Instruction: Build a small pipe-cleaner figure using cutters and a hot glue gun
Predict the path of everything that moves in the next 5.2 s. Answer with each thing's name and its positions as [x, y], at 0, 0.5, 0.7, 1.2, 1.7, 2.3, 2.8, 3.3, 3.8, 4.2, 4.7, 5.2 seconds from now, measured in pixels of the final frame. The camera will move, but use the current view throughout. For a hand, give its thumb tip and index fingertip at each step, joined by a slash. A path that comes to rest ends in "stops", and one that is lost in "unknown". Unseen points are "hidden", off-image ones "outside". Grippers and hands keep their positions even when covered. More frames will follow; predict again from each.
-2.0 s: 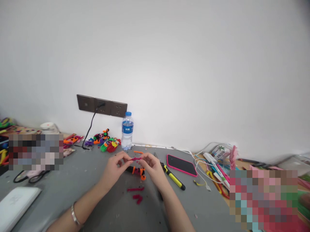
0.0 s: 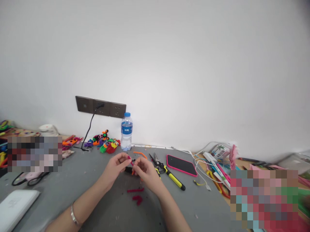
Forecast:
short magenta pipe cleaner: [131, 161] [134, 168] [135, 169] [134, 166] [134, 166] [136, 170] [135, 171] [134, 170] [136, 170] stops
left hand: [133, 159]/[130, 161] [137, 168]/[133, 170] [138, 170]/[134, 173] [137, 165]/[132, 166] [136, 164]/[133, 166] [137, 168]/[134, 171] [137, 169]/[133, 171] [135, 163]/[133, 168] [135, 168]/[134, 173] [134, 169]/[134, 174] [132, 168]/[132, 173] [133, 169]/[134, 171]

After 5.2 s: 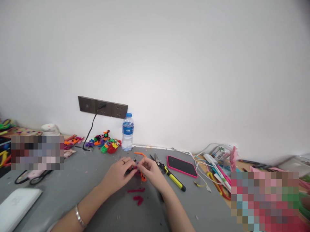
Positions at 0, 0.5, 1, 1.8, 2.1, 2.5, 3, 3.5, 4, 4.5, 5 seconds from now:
short magenta pipe cleaner: [137, 168] [135, 170] [137, 170] [136, 170] [138, 172] [139, 186] [141, 191] [141, 191] [138, 174] [136, 168] [136, 168]
short magenta pipe cleaner: [136, 191] [136, 191] [135, 190] [144, 168] [145, 165] [148, 167] [142, 169] [147, 166] [147, 165] [141, 165] [141, 165]
left hand: [134, 169]/[135, 171] [132, 168]/[133, 173] [133, 169]/[132, 173] [134, 168]/[136, 172] [136, 172]/[138, 176] [138, 186]/[144, 188] [136, 170]/[136, 173] [140, 186]/[141, 182] [137, 174]/[139, 177] [137, 168]/[136, 165] [136, 168]/[136, 167]
right hand: [136, 165]/[140, 168] [135, 186]/[137, 184] [139, 189]/[136, 193] [146, 170]/[144, 170] [146, 167]/[140, 166] [144, 169]/[143, 170] [145, 171]/[138, 172] [147, 165]/[146, 167] [144, 164]/[146, 167] [138, 164]/[141, 167] [138, 164]/[141, 168]

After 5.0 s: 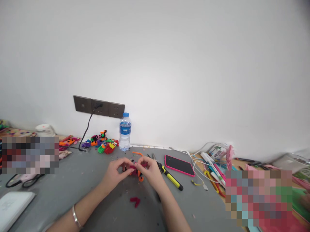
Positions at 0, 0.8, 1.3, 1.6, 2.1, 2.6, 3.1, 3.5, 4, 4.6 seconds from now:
short magenta pipe cleaner: [133, 168] [132, 170] [132, 170] [133, 170] [135, 173] [136, 175] [133, 169] [137, 190] stops
short magenta pipe cleaner: [138, 166] [136, 167] [138, 168] [138, 168] [140, 171] [141, 173] [139, 167] [142, 164] [137, 165] [136, 166]
left hand: [133, 168]/[133, 168] [132, 169]/[131, 170] [133, 167]/[131, 169] [134, 167]/[131, 170] [136, 171]/[133, 174] [138, 173]/[134, 176] [134, 166]/[133, 161] [138, 195]/[139, 194] [135, 164]/[134, 168] [137, 168]/[132, 174]
right hand: [135, 164]/[138, 168] [133, 165]/[137, 169] [135, 169]/[137, 169] [135, 170]/[138, 170] [136, 175]/[138, 175] [138, 180]/[139, 179] [138, 168]/[139, 168] [142, 165]/[143, 166] [136, 167]/[136, 168] [137, 165]/[137, 166]

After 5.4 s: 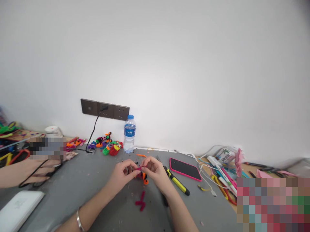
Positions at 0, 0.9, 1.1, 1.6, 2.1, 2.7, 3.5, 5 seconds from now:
short magenta pipe cleaner: [140, 168] [139, 165] [139, 165] [139, 167] [138, 165] [136, 164] [134, 162] [137, 166]
left hand: [139, 170]/[137, 173] [137, 165]/[138, 166] [136, 165]/[137, 167] [137, 166]/[137, 172] [136, 162]/[138, 166] [136, 162]/[137, 166] [134, 161]/[132, 161] [137, 163]/[137, 168]
right hand: [141, 167]/[145, 167] [141, 167]/[140, 167] [140, 167]/[140, 165] [141, 167]/[142, 171] [143, 166]/[143, 170] [140, 168]/[141, 172] [139, 169]/[137, 170] [139, 168]/[140, 171]

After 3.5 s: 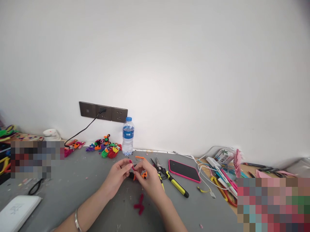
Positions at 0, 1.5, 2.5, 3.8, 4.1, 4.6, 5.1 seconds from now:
short magenta pipe cleaner: [132, 164] [136, 169] [135, 170] [138, 173] stops
left hand: [132, 163]/[131, 164] [136, 165]/[136, 170] [135, 171]/[134, 170] [139, 171]/[137, 173] [139, 173]/[137, 182] [136, 173]/[136, 185] [137, 172]/[135, 183]

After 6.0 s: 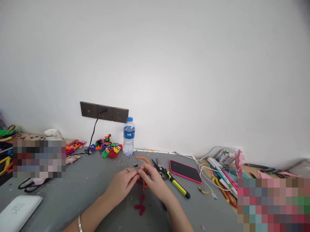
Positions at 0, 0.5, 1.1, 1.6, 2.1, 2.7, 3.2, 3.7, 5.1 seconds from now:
left hand: [138, 175]/[138, 183] [139, 175]/[138, 185] [139, 178]/[139, 187] [138, 175]/[136, 184] [138, 176]/[138, 183] [139, 180]/[136, 190] [138, 176]/[137, 184] [139, 176]/[139, 181] [135, 174]/[137, 178]

